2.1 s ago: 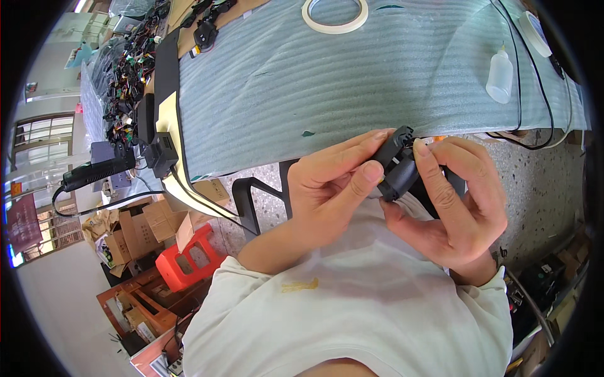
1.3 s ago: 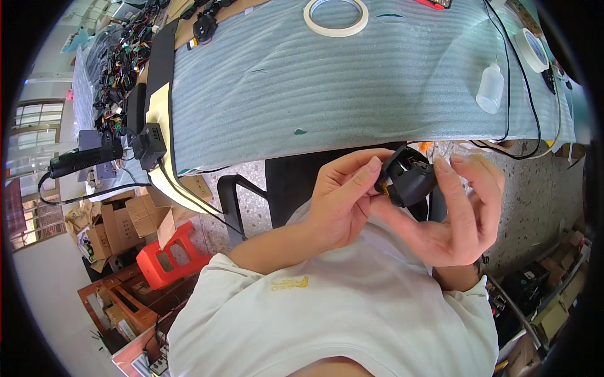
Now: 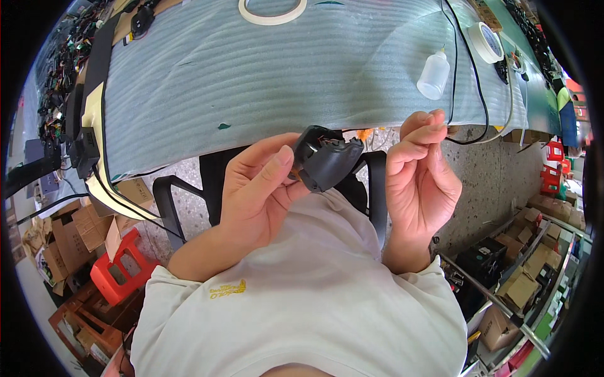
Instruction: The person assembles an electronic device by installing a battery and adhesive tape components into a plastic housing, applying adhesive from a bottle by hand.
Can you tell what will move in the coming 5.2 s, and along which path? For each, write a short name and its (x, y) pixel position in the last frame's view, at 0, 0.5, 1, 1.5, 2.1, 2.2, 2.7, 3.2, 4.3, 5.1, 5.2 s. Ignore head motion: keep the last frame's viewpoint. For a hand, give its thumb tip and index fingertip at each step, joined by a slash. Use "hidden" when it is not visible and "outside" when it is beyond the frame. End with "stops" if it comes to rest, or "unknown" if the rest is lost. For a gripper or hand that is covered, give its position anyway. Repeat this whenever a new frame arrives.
black plastic device housing: (325, 159) (327, 159) (326, 169) (330, 170) (321, 172) (320, 171) (312, 164) (331, 195) (294, 203) (289, 194) (292, 200)
left hand: (272, 149)/(302, 130) (281, 156)/(304, 132) (289, 173)/(304, 133) (286, 173)/(299, 133) (293, 187)/(303, 150) (291, 188)/(301, 149) (312, 202)/(296, 138) (313, 217)/(323, 162) (250, 211)/(286, 161) (269, 206)/(279, 167) (283, 213)/(278, 178)
right hand: (436, 153)/(445, 108) (390, 195)/(423, 159) (318, 209)/(342, 166) (322, 223)/(353, 171) (322, 214)/(329, 188) (321, 213)/(328, 187) (312, 202)/(320, 177) (307, 215)/(311, 152) (283, 207)/(334, 201) (288, 214)/(312, 195) (293, 213)/(309, 194)

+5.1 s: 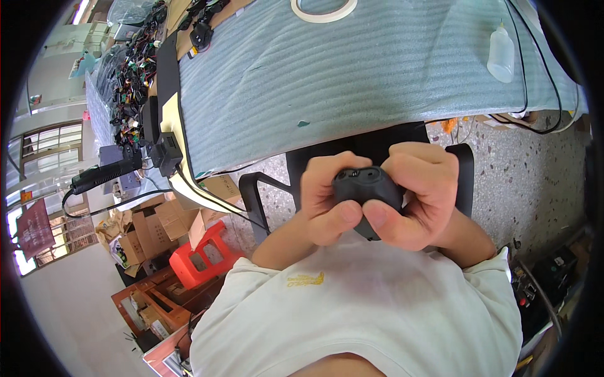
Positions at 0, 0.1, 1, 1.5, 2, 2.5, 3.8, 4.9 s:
black plastic device housing: (366, 190) (369, 196) (255, 25) (228, 23) (241, 24) (225, 26) hidden outside
narrow white masking tape roll: (324, 5) (324, 5) outside outside outside outside (299, 32) outside
left hand: (345, 202)/(357, 163) (358, 209)/(356, 174) (249, 11)/(254, 10) (253, 17)/(237, 3) (262, 28)/(248, 11) (233, 17)/(227, 14) (249, 0)/outside outside
right hand: (363, 210)/(389, 191) (369, 209)/(386, 190) (317, 8)/(317, 1) (303, 9)/outside (306, 23)/(293, 9) (304, 24)/(294, 11) (320, 6)/outside outside

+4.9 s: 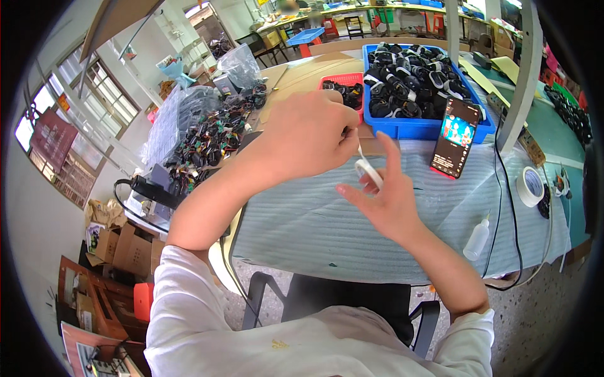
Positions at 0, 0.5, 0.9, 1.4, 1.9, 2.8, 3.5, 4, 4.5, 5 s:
black plastic device housing: (344, 133) (354, 121) (321, 156) (325, 186) (341, 180) (341, 181) (342, 181) (338, 175) (331, 173) (330, 172)
narrow white masking tape roll: (369, 174) (375, 159) (386, 185) (376, 177) (377, 190) (374, 191) (375, 191) (380, 180) (376, 179) (377, 194)
left hand: (346, 132)/(341, 131) (361, 122)/(353, 117) (337, 151)/(335, 153) (339, 179)/(337, 183) (337, 168)/(348, 168) (351, 178)/(350, 168) (350, 177)/(350, 169) (345, 170)/(342, 161) (338, 163)/(337, 163) (335, 157)/(337, 159)
right hand: (346, 185)/(383, 138) (349, 179)/(387, 128) (368, 169)/(361, 168) (356, 184)/(354, 179) (360, 184)/(359, 184) (360, 182)/(358, 181) (359, 181)/(357, 182) (358, 180)/(359, 179) (361, 179)/(363, 172) (365, 177)/(366, 170)

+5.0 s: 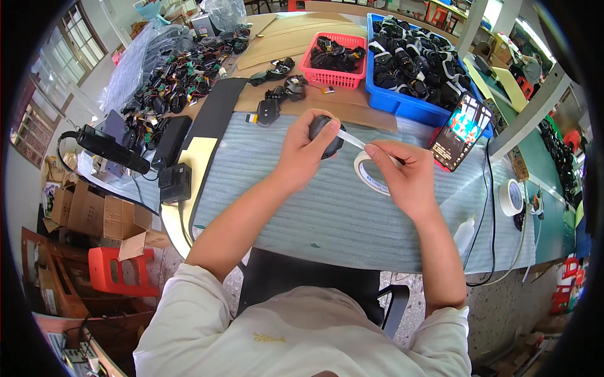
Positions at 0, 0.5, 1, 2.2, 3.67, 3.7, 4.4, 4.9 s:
black plastic device housing: (326, 137) (327, 144) (245, 154) (323, 167) (327, 163) (327, 158) (326, 160) (324, 162)
narrow white masking tape roll: (379, 172) (377, 166) (444, 148) (376, 185) (396, 187) (396, 184) (373, 179) (369, 175)
left hand: (336, 121)/(335, 123) (322, 117)/(336, 123) (230, 107)/(254, 141) (332, 160)/(334, 150) (324, 152)/(332, 139) (323, 150)/(330, 136) (323, 155)/(329, 140) (335, 161)/(330, 142)
right hand: (370, 151)/(370, 143) (371, 161)/(369, 154) (436, 134)/(434, 130) (358, 179)/(356, 174) (376, 189)/(380, 178) (376, 186)/(380, 175) (355, 191)/(365, 177) (351, 195)/(360, 178)

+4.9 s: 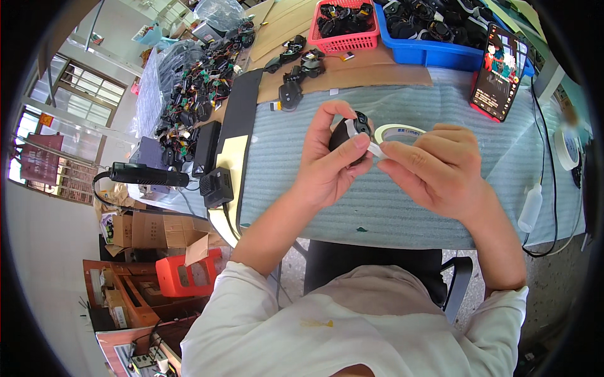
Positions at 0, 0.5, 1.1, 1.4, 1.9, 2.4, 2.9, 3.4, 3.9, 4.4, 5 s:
black plastic device housing: (350, 138) (339, 137) (356, 139) (364, 137) (355, 134) (357, 127) (354, 138) (363, 146) (365, 146) (353, 150) (373, 150)
narrow white masking tape roll: (404, 144) (410, 142) (408, 138) (412, 142) (406, 138) (421, 126) (414, 129) (406, 131) (416, 129) (422, 125) (408, 128)
left hand: (362, 134)/(353, 114) (322, 120)/(329, 104) (328, 111)/(361, 107) (354, 121)/(375, 112) (343, 108)/(365, 113) (359, 111)/(363, 110) (350, 110)/(364, 117) (344, 103)/(370, 126) (354, 117)/(377, 120) (356, 140)/(366, 125) (356, 113)/(380, 121)
right hand: (388, 170)/(392, 150) (404, 157)/(374, 140) (398, 153)/(372, 136) (399, 153)/(376, 132) (410, 152)/(379, 132) (419, 148)/(382, 125) (413, 147)/(379, 126) (412, 152)/(378, 133) (422, 153)/(389, 120) (418, 151)/(389, 128) (408, 151)/(379, 123)

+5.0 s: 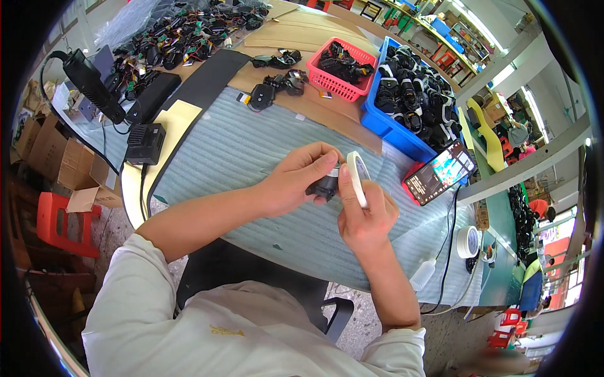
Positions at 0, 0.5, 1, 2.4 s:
black plastic device housing: (324, 183) (317, 187) (326, 174) (221, 331)
narrow white masking tape roll: (359, 179) (351, 186) (366, 179) (308, 305)
left hand: (329, 148)/(339, 164) (337, 175)/(335, 167) (339, 166)/(343, 157) (204, 360)/(230, 342)
right hand: (346, 196)/(341, 165) (345, 200)/(334, 175) (351, 197)/(340, 167) (268, 335)/(293, 325)

